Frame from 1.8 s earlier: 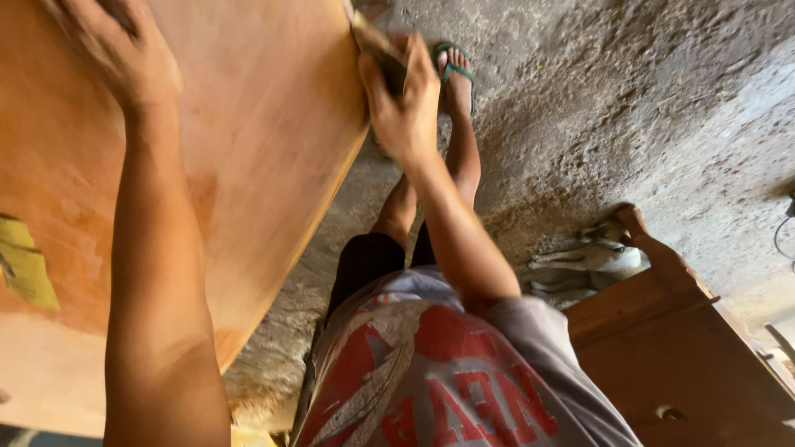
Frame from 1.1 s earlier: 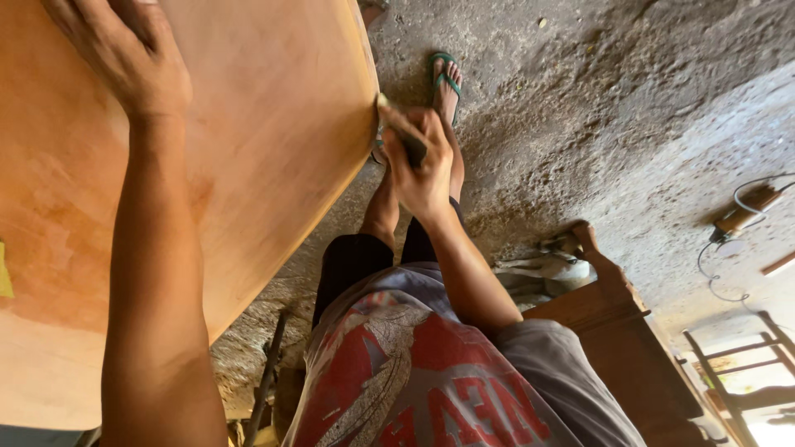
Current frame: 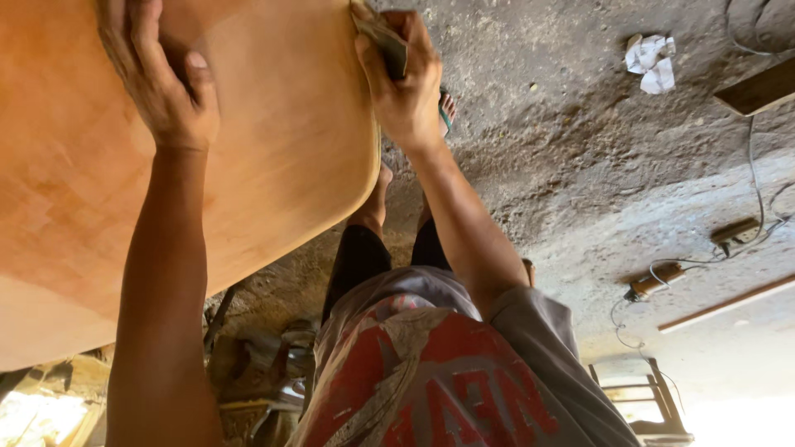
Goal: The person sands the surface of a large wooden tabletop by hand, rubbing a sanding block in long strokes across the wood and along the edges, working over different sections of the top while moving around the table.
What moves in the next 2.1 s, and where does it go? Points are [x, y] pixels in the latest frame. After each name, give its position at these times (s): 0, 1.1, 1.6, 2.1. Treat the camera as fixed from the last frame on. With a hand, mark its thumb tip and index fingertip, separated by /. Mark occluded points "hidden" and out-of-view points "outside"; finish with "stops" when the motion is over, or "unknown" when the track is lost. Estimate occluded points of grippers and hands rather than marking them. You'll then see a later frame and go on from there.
left hand: [194, 48]/outside [206, 45]/outside [214, 47]/outside [201, 52]/outside

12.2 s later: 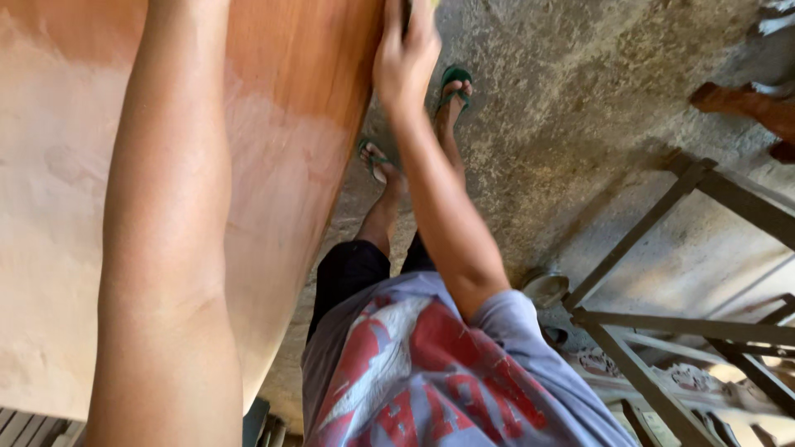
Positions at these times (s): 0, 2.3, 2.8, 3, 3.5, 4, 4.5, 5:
sandpaper-wrapped sanding block: [411, 15] outside outside [364, 131] [383, 50] outside outside outside
right hand: [391, 39]/[402, 7] [405, 22]/outside [425, 31]/outside [381, 96]/[362, 66] [391, 50]/[372, 5] outside outside outside

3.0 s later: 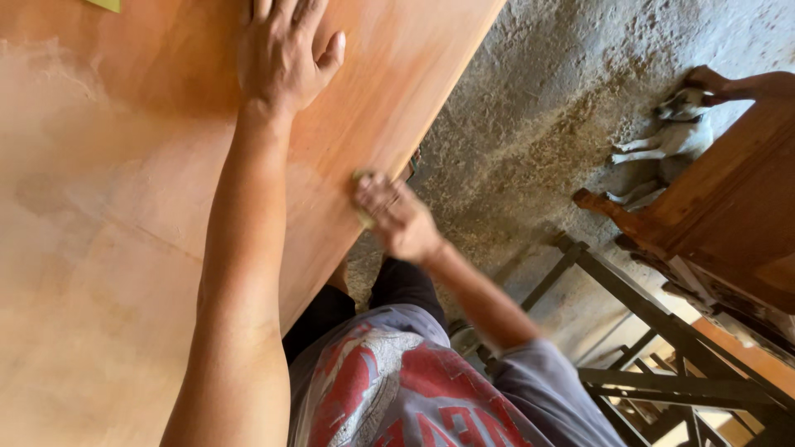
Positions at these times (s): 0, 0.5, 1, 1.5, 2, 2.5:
sandpaper-wrapped sanding block: [369, 199] [405, 144] [432, 91] [467, 16] outside outside
right hand: [389, 174]/[378, 148] [410, 145]/[405, 112] [429, 109]/[419, 104] [439, 58]/[444, 22] outside outside

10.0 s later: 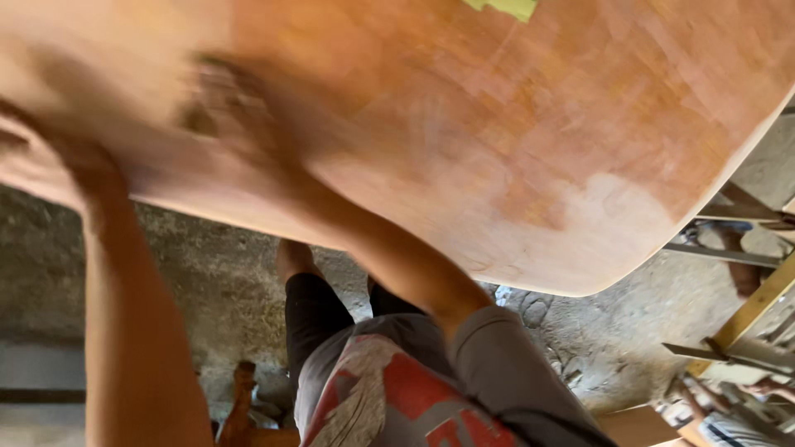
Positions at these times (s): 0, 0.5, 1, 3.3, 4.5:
sandpaper-wrapped sanding block: hidden [307, 127] [529, 195] [574, 27] [575, 27]

